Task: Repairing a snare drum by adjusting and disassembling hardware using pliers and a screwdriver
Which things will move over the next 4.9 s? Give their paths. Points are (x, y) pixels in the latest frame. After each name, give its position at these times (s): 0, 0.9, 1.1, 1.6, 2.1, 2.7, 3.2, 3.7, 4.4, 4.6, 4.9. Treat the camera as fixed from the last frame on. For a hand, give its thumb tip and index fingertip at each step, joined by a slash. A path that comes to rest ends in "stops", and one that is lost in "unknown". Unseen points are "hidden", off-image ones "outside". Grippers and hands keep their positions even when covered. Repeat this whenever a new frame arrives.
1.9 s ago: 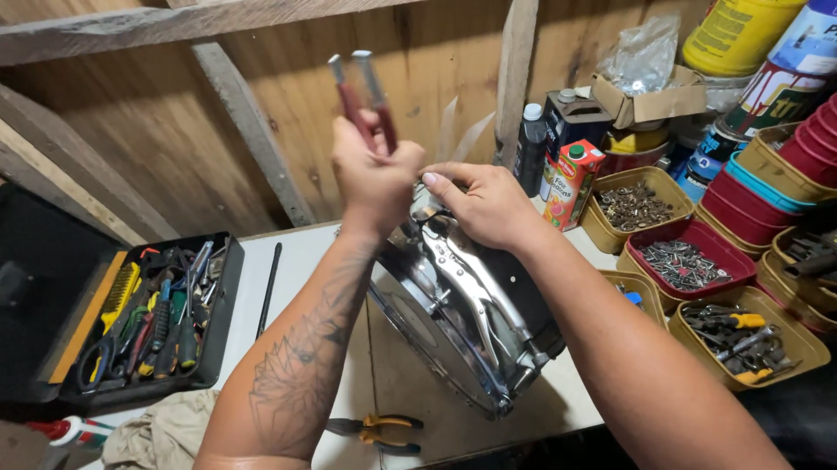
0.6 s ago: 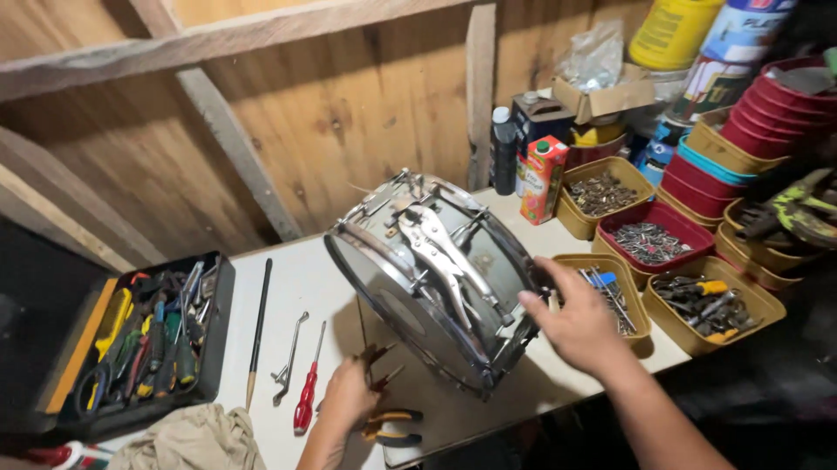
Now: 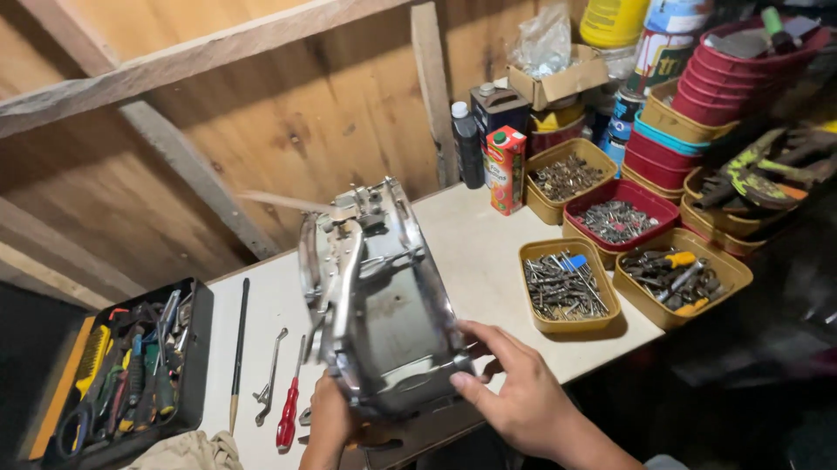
chrome snare drum: (382, 300) (380, 290) (380, 290) (386, 289) (381, 293) (369, 300) (322, 311) (312, 302) (324, 296) stops
silver locking pliers: (340, 287) (340, 287) (340, 287) (340, 287) (340, 287) (340, 287) (340, 287) (280, 295) (285, 298) (288, 316) (275, 357)
left hand: (340, 405)/(344, 384) (368, 428)/(356, 415) (369, 426)/(359, 416) (371, 426)/(359, 411) (368, 428)/(357, 407) (380, 443)/(364, 412) (291, 382)/(298, 364) (294, 339)/(302, 320) (278, 338)/(292, 315) (270, 346)/(283, 338) (289, 371)/(288, 348)
right hand: (459, 375)/(455, 326) (455, 312)/(443, 273) (459, 331)/(445, 289) (465, 369)/(444, 334) (474, 383)/(456, 351) (478, 372)/(474, 349) (316, 389)/(282, 375) (270, 362)/(268, 354) (297, 352)/(257, 347) (299, 352)/(259, 337) (286, 362)/(249, 344)

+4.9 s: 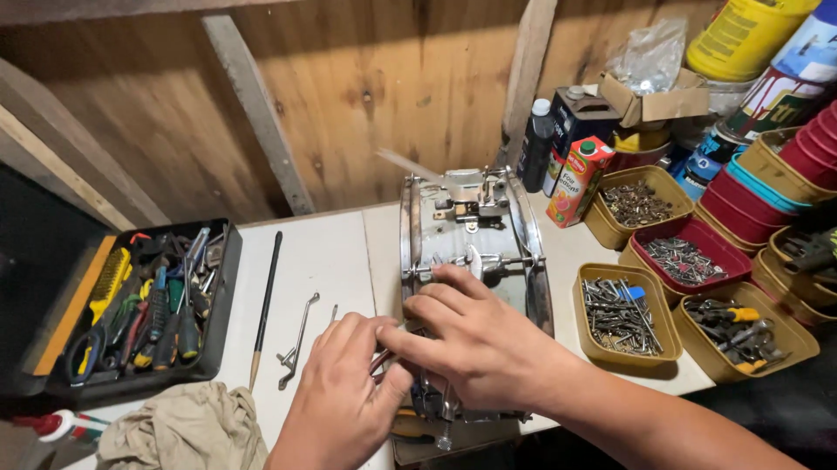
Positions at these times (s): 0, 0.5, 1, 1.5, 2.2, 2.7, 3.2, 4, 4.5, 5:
silver locking pliers: (432, 352) (437, 350) (435, 298) (445, 312) (452, 296) (445, 298) (443, 300) (445, 270) stops
left hand: (409, 362)/(397, 333) (475, 449)/(392, 309) (435, 379)/(387, 273) (447, 373)/(399, 272) (415, 379)/(419, 410) (458, 433)/(394, 323) (440, 382)/(394, 284) (451, 333)/(406, 285) (443, 324)/(407, 286) (429, 333)/(411, 287)
right hand: (418, 354)/(381, 326) (415, 326)/(385, 295) (448, 299)/(453, 288) (434, 310)/(406, 267) (433, 303)/(406, 272) (432, 305)/(410, 280) (451, 314)/(451, 305) (463, 273)/(459, 260) (461, 268)/(456, 257) (463, 279)/(463, 258)

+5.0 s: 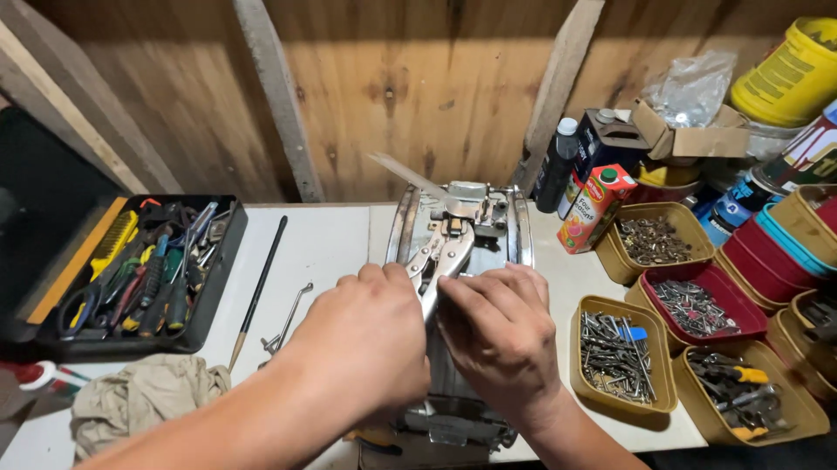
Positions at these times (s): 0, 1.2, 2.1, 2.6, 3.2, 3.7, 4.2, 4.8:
chrome snare drum: (460, 311) (462, 330) stops
left hand: (400, 352)/(391, 300) (417, 319)/(379, 297) (409, 315)/(362, 290) (418, 325)/(371, 293) (426, 308)/(370, 294) (399, 325)/(364, 297) (400, 337)/(364, 306) (406, 347)/(377, 315)
right hand: (441, 303)/(443, 282) (440, 312)/(442, 290) (418, 312)/(413, 290) (431, 308)/(421, 290) (426, 304)/(419, 292) (419, 294)/(413, 290) (422, 295)/(414, 289) (426, 302)/(417, 294)

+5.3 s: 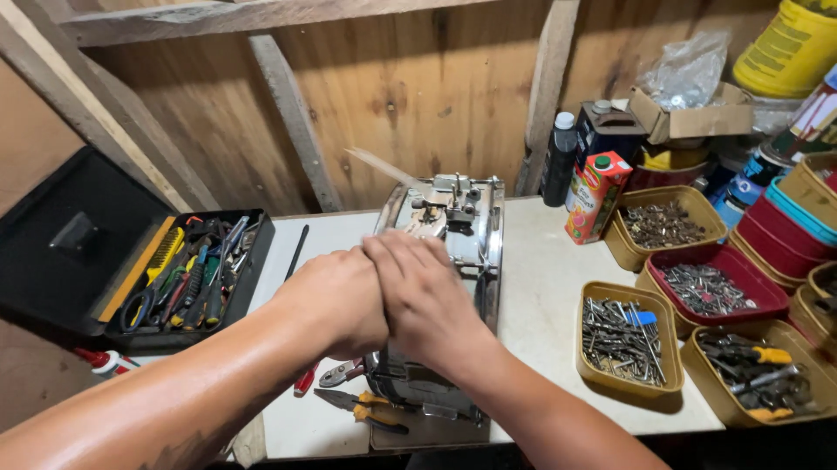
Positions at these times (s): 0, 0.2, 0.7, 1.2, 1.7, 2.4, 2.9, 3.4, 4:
left hand: (391, 310)/(371, 288) (379, 300)/(361, 288) (369, 303)/(343, 278) (365, 301)/(344, 279) (365, 303)/(344, 286) stops
right hand: (389, 287)/(362, 235) (369, 280)/(351, 232) (365, 271)/(362, 254) (358, 273)/(364, 262) (355, 276)/(365, 263) (360, 271)/(363, 265) (362, 268)/(363, 263) (364, 270)/(364, 266) (363, 279)/(369, 270)

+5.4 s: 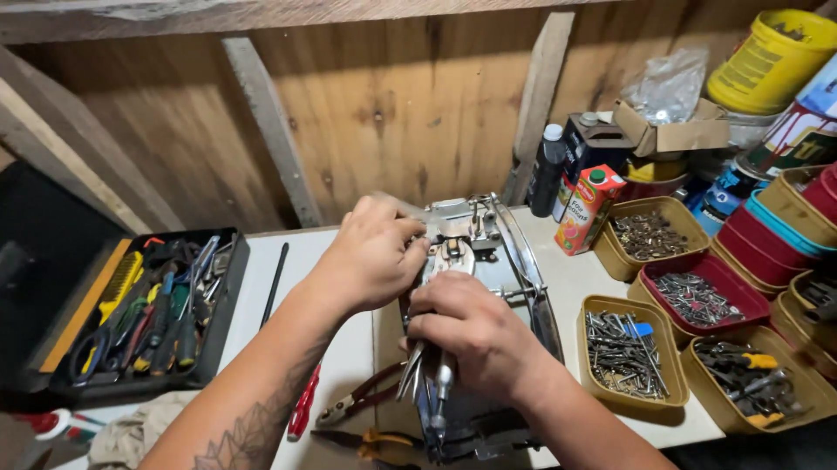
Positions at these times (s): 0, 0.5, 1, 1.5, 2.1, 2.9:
chrome snare drum: (480, 326) (480, 325) (479, 325) (475, 322) (455, 311) (484, 328)
silver locking pliers: (439, 320) (438, 317) (441, 321) (450, 329) (454, 323) (465, 328)
red-handled pliers: (360, 397) (360, 397) (360, 397) (360, 397) (360, 397) (354, 350)
left hand: (422, 241)/(414, 248) (423, 239)/(403, 256) (429, 245)/(416, 256) (431, 246)/(425, 255) (358, 325)/(358, 328) (361, 327)/(359, 339)
right hand: (403, 342)/(413, 331) (397, 341)/(411, 332) (403, 340)/(424, 318) (427, 329)/(439, 320) (433, 331)/(450, 318) (441, 345)/(451, 317)

